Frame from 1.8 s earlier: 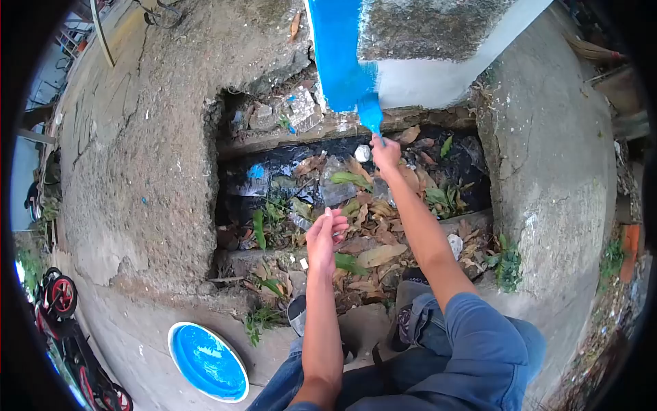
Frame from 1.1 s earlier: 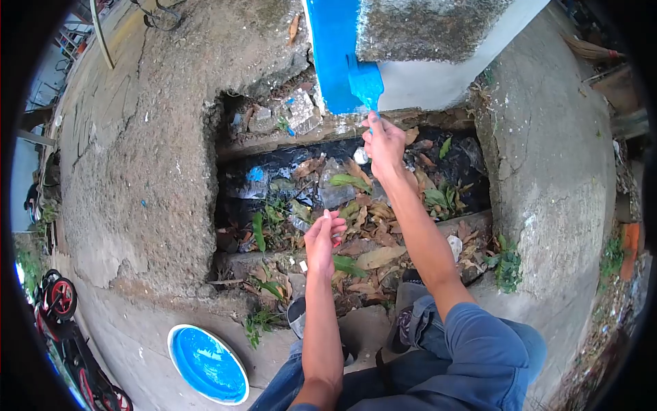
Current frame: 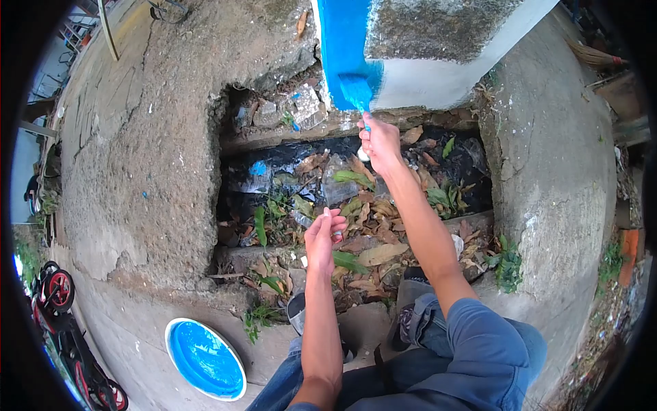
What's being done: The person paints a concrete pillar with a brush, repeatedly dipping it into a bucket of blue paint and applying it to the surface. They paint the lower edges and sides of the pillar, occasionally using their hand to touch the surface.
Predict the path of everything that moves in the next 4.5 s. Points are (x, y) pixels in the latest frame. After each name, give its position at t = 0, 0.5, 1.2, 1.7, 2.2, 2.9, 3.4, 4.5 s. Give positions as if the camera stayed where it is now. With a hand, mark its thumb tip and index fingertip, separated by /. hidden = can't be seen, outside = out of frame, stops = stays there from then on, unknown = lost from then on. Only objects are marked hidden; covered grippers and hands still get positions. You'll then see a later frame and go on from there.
blue paintbrush: (360, 100) (364, 130) (380, 93) (378, 128) (376, 95) (396, 90) (368, 90) (387, 95)
left hand: (326, 211)/(339, 212) (324, 213)/(336, 214) (334, 209)/(346, 212) (328, 209)/(340, 211) (332, 210)/(344, 211) (328, 208)/(340, 210) (332, 208)/(344, 210) (353, 199)/(362, 203)
right hand: (366, 115)/(360, 126) (364, 141)/(363, 152) (380, 116)/(374, 125) (377, 139)/(373, 150) (376, 119)/(371, 127) (396, 113)/(387, 122) (364, 111)/(359, 118) (387, 116)/(382, 125)

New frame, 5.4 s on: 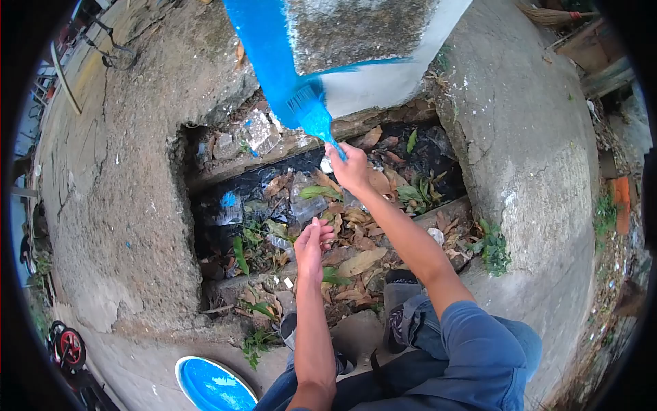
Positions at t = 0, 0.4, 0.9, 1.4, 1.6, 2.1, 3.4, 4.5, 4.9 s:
blue paintbrush: (317, 122) (347, 104) (331, 123) (328, 112) (330, 127) (297, 106) (199, 394) (201, 371) (204, 368)
left hand: (315, 220)/(327, 223) (304, 226)/(315, 227) (300, 231)/(313, 230) (303, 231)/(316, 231) (298, 232)/(311, 231) (272, 226)/(287, 222) unknown
right hand: (329, 144)/(332, 154) (352, 128)/(348, 141) (334, 133)/(332, 145) (333, 132)/(330, 141) (333, 142)/(331, 154) (307, 132)/(301, 147) (192, 390)/(193, 385) (198, 366)/(205, 360) (203, 364)/(209, 355)

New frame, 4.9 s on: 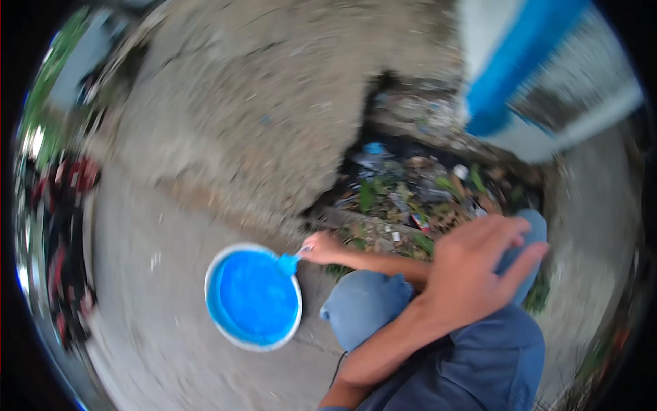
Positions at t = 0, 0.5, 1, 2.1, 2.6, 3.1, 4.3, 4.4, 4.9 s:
blue paintbrush: (293, 261) (353, 219) (429, 164) (529, 144) (499, 160) (524, 141) (512, 140) (505, 142) (495, 152)
left hand: (534, 252)/(526, 231) (517, 219)/(511, 206) (564, 257)/(566, 240) (519, 210)/(518, 216) (499, 213)/(498, 219) (489, 214)/(489, 220) stops
right hand: (298, 256)/(309, 251) (301, 263)/(310, 258) (452, 175)/(454, 185) (527, 161)/(522, 165) (497, 173)/(492, 177) (522, 158)/(518, 161) (512, 158)/(508, 159) (503, 157)/(499, 160) (493, 159)/(491, 164)

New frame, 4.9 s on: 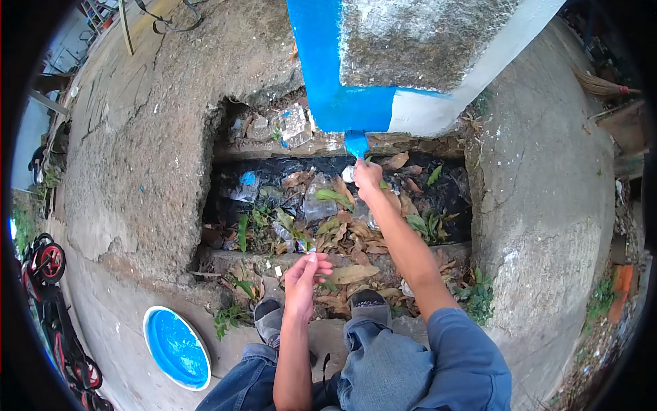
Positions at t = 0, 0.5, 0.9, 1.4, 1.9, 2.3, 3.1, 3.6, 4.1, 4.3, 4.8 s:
blue paintbrush: (358, 147) (360, 120) (363, 143) (397, 124) (395, 133) (387, 155) (405, 135) (400, 143) (413, 125) (407, 133) (407, 139)
right hand: (357, 157)/(355, 165) (363, 147)/(358, 153) (365, 159)/(361, 166) (398, 138)/(394, 145) (392, 155)/(389, 157) (387, 169)/(385, 176) (403, 156)/(399, 158) (400, 153)/(397, 160) (414, 152)/(408, 153) (405, 154)/(401, 155) (405, 149)/(403, 157)

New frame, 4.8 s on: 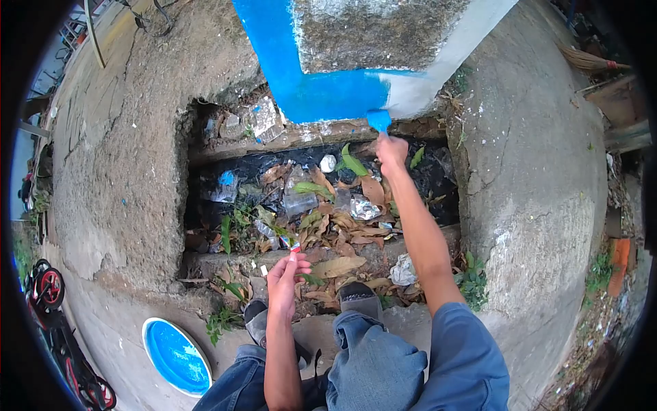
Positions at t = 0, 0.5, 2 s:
blue paintbrush: (381, 123) (386, 108) (395, 91)
right hand: (380, 134)/(379, 143) (390, 134)/(380, 139) (399, 114)/(387, 131)

